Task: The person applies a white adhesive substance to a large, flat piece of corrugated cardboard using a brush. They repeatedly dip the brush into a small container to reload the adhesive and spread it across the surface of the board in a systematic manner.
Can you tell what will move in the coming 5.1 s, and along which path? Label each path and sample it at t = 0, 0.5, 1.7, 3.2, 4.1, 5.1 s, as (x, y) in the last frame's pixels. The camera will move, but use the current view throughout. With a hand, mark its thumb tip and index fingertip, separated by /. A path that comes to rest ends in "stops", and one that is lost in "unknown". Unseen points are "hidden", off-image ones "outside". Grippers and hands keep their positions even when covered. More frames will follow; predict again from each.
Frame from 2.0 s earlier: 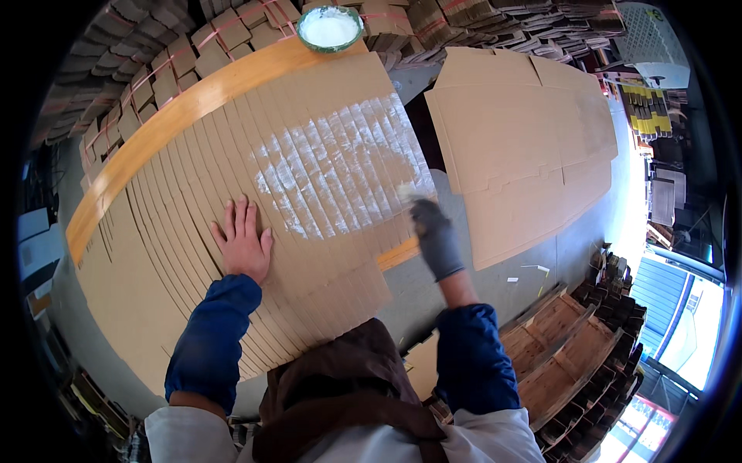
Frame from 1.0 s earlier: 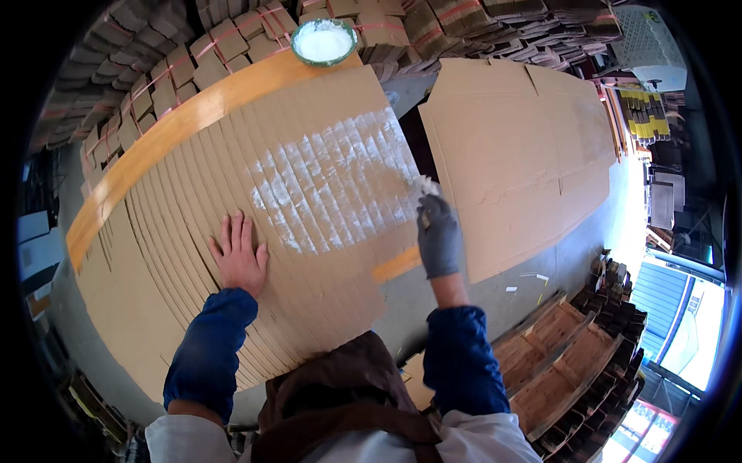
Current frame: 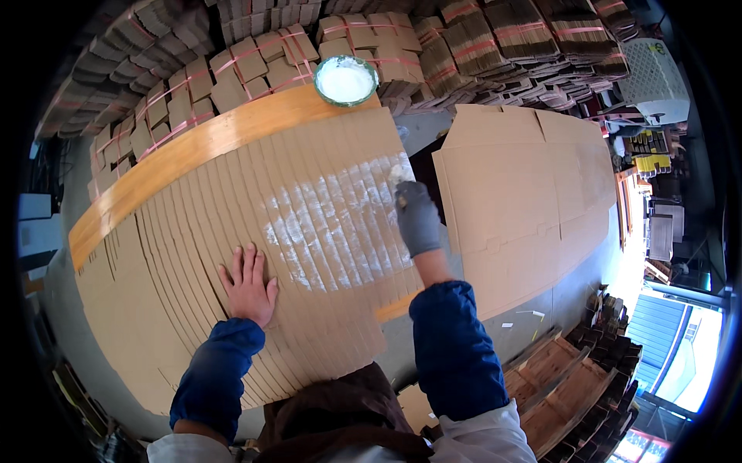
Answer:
glue brush: (400, 182) (403, 163) (327, 187) (371, 231) (393, 236) (416, 165)
left hand: (273, 281)/(258, 254) (275, 281)/(260, 253) (275, 281)/(261, 253) (265, 269)/(250, 241) (272, 279)/(257, 252) (274, 280)/(258, 253)
right hand: (398, 198)/(399, 189) (404, 181)/(403, 172) (323, 213)/(316, 203) (352, 245)/(355, 237) (393, 265)/(386, 251) (411, 184)/(408, 173)

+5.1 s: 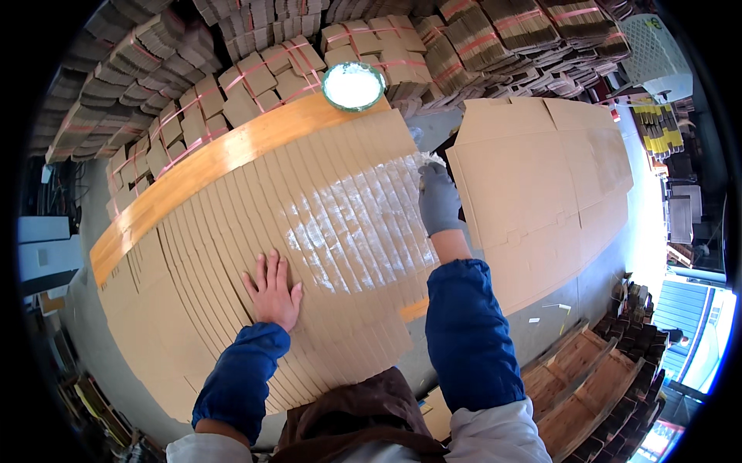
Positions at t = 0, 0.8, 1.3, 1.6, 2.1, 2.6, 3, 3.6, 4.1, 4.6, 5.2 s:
glue brush: (430, 163) (409, 262) (416, 275) (422, 260) (390, 233) (382, 208) (398, 175) (402, 168) (404, 189) (410, 202) (348, 206)
right hand: (427, 182)/(423, 171) (414, 290)/(411, 278) (436, 294)/(430, 284) (430, 287)/(424, 276) (410, 252)/(405, 241) (386, 233)/(379, 224) (404, 195)/(398, 185) (404, 187)/(401, 178) (407, 211)/(403, 202) (410, 229)/(405, 217) (359, 229)/(349, 220)

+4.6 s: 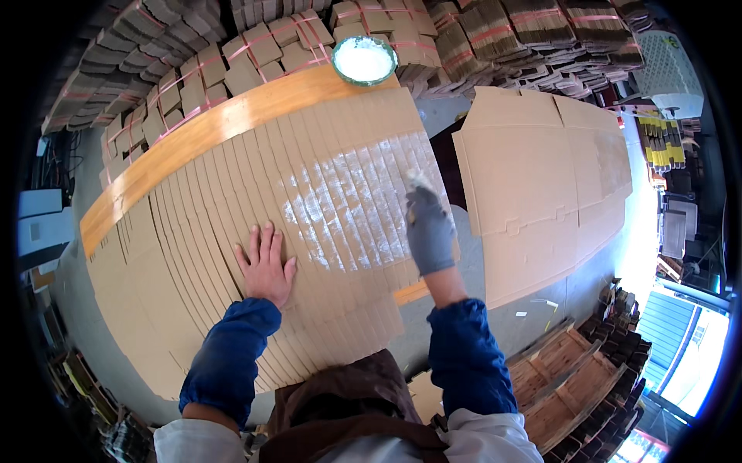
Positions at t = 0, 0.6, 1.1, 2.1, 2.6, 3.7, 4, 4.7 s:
glue brush: (415, 183) (351, 181) (392, 155) (451, 173) (434, 174) (448, 152) (375, 58) (374, 50)
right hand: (413, 210)/(409, 198) (360, 206)/(350, 196) (392, 175)/(388, 167) (442, 194)/(442, 183) (437, 190)/(437, 181) (451, 166)/(454, 158) (382, 67)/(375, 62) (385, 52)/(382, 48)

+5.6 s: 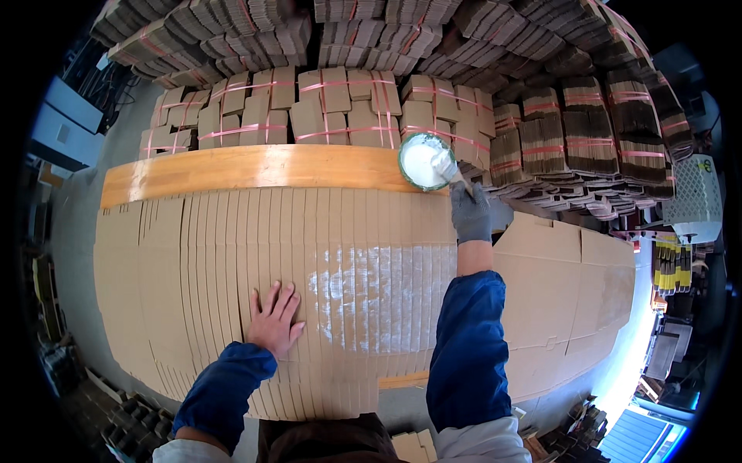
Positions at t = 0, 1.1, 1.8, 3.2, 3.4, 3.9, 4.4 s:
glue brush: (451, 172) (415, 308) (377, 349) (269, 284) (251, 270) (356, 317) (321, 340)
right hand: (480, 182)/(468, 182) (450, 315)/(437, 311) (412, 370)/(400, 361) (270, 287)/(273, 282) (264, 273)/(268, 268) (344, 317)/(343, 309) (308, 340)/(312, 334)

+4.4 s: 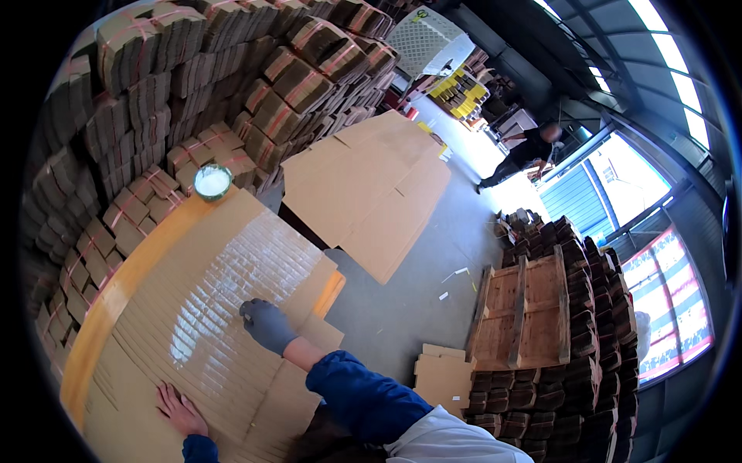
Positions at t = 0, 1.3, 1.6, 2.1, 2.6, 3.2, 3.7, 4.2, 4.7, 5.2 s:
glue brush: (247, 315) (246, 345) (251, 354) (241, 366) (238, 373) (255, 349) (277, 306) (284, 294) (251, 296) (206, 327)
right hand: (242, 323)/(240, 318) (247, 353)/(242, 343) (250, 361)/(244, 352) (255, 388)/(244, 381) (266, 375)/(252, 372) (281, 365)/(269, 363) (294, 328)/(283, 325) (291, 320)/(279, 316) (266, 312)/(258, 308) (229, 325)/(217, 320)

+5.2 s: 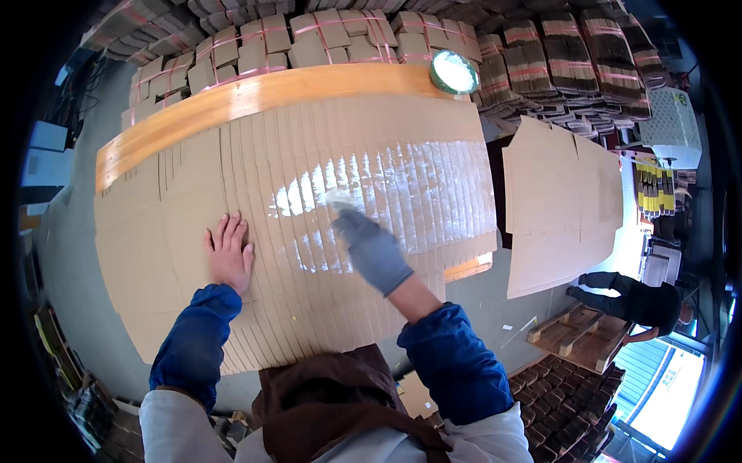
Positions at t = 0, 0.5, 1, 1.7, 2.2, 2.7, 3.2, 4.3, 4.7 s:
glue brush: (342, 204) (368, 170) (363, 159) (398, 157) (401, 149) (442, 151) (427, 150) (361, 235) (295, 211)
right hand: (368, 222)/(359, 207) (361, 194)/(352, 182) (368, 167)/(368, 160) (402, 164)/(400, 156) (398, 158)/(397, 150) (440, 157)/(438, 151) (442, 150)/(441, 146) (390, 244)/(386, 237) (310, 237)/(304, 225)

